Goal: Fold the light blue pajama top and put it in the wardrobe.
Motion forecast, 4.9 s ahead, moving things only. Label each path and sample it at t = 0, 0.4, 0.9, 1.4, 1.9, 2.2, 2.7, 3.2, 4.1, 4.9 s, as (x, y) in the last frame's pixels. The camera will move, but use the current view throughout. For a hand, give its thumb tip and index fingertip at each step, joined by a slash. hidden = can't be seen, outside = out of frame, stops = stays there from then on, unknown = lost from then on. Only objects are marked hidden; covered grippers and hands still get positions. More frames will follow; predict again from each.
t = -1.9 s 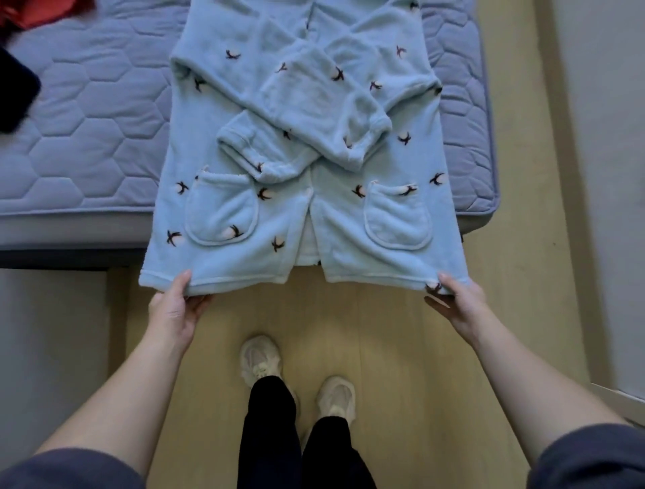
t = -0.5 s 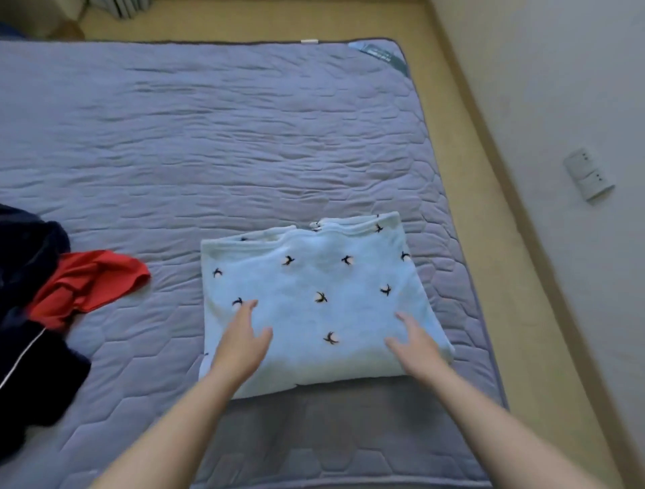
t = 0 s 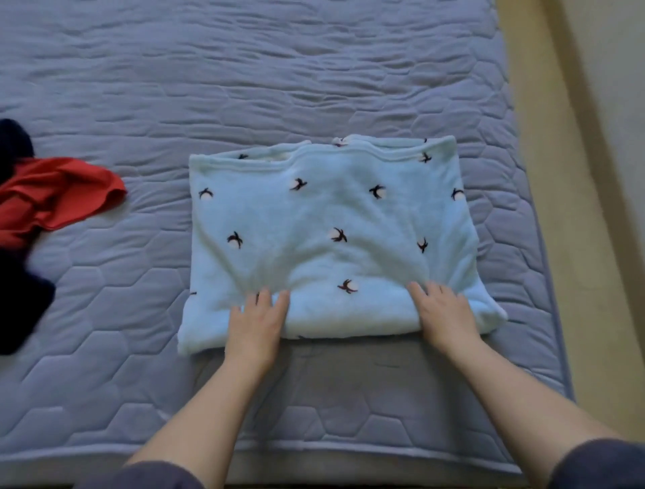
light blue pajama top: (333, 242) (343, 333) (346, 332) (345, 344) (336, 330) (322, 324) (334, 333) hidden (370, 328) (373, 327)
left hand: (253, 357)/(274, 309) (255, 405)/(264, 381) (351, 331)/(330, 292) (278, 383)/(213, 385) (262, 366)/(262, 373) (247, 345)/(244, 357) (219, 316)/(236, 314) unknown
right hand: (425, 315)/(410, 286) (408, 488)/(409, 439) (376, 339)/(375, 298) (414, 340)/(413, 314) (331, 253)/(344, 217) (329, 255)/(348, 207) (367, 268)/(372, 274) outside (460, 423)/(419, 368) (451, 470)/(423, 433)

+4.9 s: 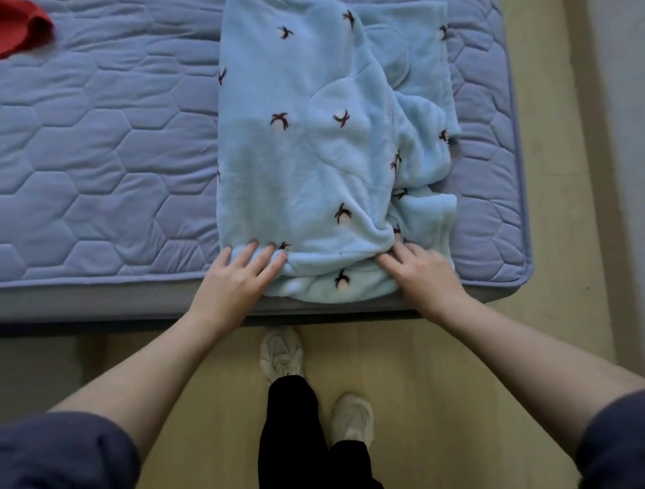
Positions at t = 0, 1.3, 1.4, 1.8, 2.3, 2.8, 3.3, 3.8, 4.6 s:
light blue pajama top: (333, 146) (328, 94) (329, 111) (333, 107) (338, 104) (332, 110) (334, 106) (330, 119) (332, 117)
left hand: (256, 269)/(276, 252) outside (266, 23)/(255, 2) (277, 98)/(279, 88) (254, 79)/(239, 99) (236, 98)/(239, 98) (241, 78)/(239, 106) (234, 114)/(231, 125) (244, 117)/(229, 126)
right hand: (410, 288)/(384, 256) (333, 52)/(336, 29) (334, 84)/(338, 64) (332, 73)/(333, 59) (423, 82)/(431, 91) (429, 54)/(438, 56) (442, 63)/(457, 79) (422, 136)/(425, 136) (454, 176)/(460, 179)

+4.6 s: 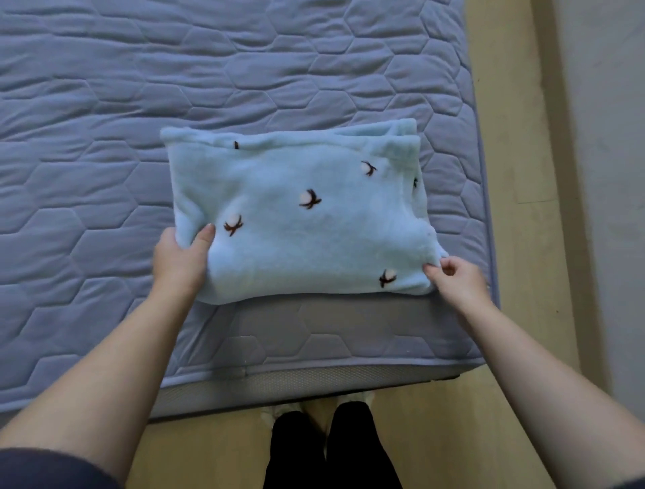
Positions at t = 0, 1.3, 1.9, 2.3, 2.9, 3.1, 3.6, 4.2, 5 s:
light blue pajama top: (300, 214) (308, 236) hidden hidden hidden hidden hidden hidden hidden
left hand: (207, 224)/(192, 227) (194, 213)/(200, 230) unknown
right hand: (426, 265)/(432, 268) (413, 227)/(409, 230) unknown

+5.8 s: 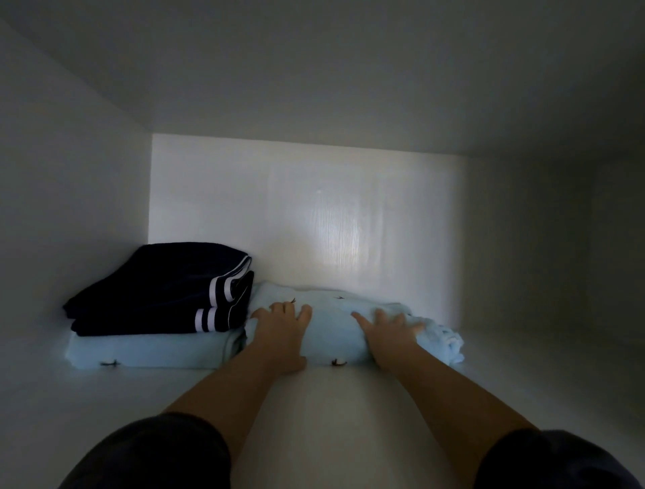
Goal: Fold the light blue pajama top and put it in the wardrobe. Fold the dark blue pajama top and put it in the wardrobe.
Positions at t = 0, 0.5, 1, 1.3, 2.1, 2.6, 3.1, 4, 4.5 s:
light blue pajama top: (341, 328) (390, 325) (390, 325) hidden hidden hidden hidden hidden hidden
left hand: (303, 355)/(305, 304) (401, 374)/(383, 311) unknown
right hand: (365, 349)/(353, 308) (470, 396)/(444, 343) unknown

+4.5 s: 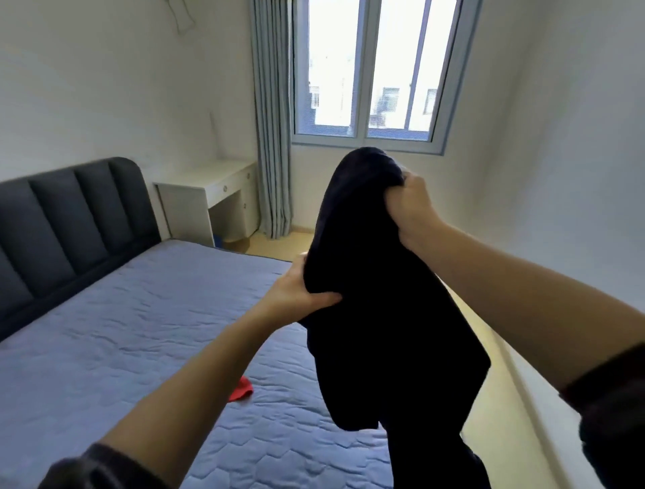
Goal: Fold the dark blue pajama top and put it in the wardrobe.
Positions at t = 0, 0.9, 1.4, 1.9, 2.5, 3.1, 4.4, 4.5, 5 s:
dark blue pajama top: (393, 323) (322, 301) (348, 319) (307, 297) (356, 320) (316, 325) (328, 355) (330, 353) (346, 388)
left hand: (338, 296)/(325, 261) (255, 217)/(259, 202) (322, 184)/(340, 182) (272, 179)/(270, 183) (346, 274)/(350, 243) (312, 199)/(329, 193) (236, 225)/(252, 230) (248, 218)/(255, 226) (300, 301)/(298, 290)
right hand: (380, 191)/(365, 181) (430, 202)/(423, 200) (395, 277)/(386, 244) (344, 261)/(345, 253) (348, 212)/(344, 217) (401, 302)/(397, 305) (481, 242)/(464, 245) (479, 228)/(465, 236) (415, 317)/(416, 308)

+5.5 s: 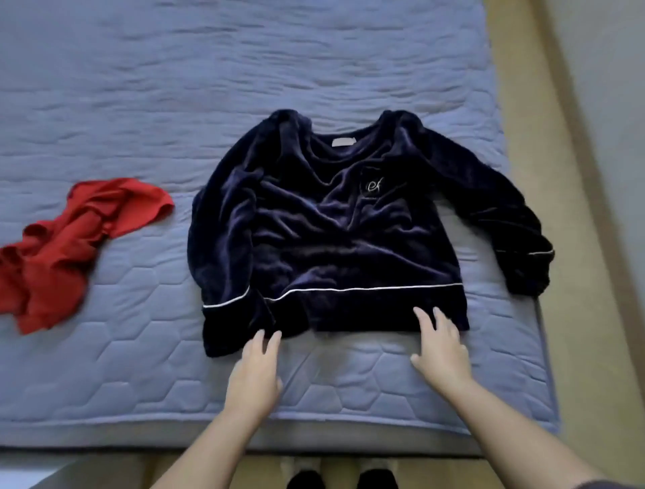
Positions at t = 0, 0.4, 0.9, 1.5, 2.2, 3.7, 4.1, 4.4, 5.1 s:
dark blue pajama top: (348, 232) (344, 238) (349, 290) (321, 284) (253, 255) (308, 291) (322, 285) (335, 292) (349, 277)
left hand: (277, 383)/(275, 332) (251, 315)/(258, 308) (224, 446)/(232, 415) (202, 366)/(208, 342) outside (201, 413)/(188, 416) (209, 414)/(191, 380) (311, 422)/(326, 377) (391, 346)/(386, 337)
right hand: (415, 352)/(419, 306) (423, 307)/(409, 285) (454, 437)/(438, 401) (297, 355)/(298, 339) (127, 272)/(143, 242) (329, 457)/(310, 416) (350, 421)/(345, 402) (464, 415)/(480, 409) (526, 337)/(535, 325)

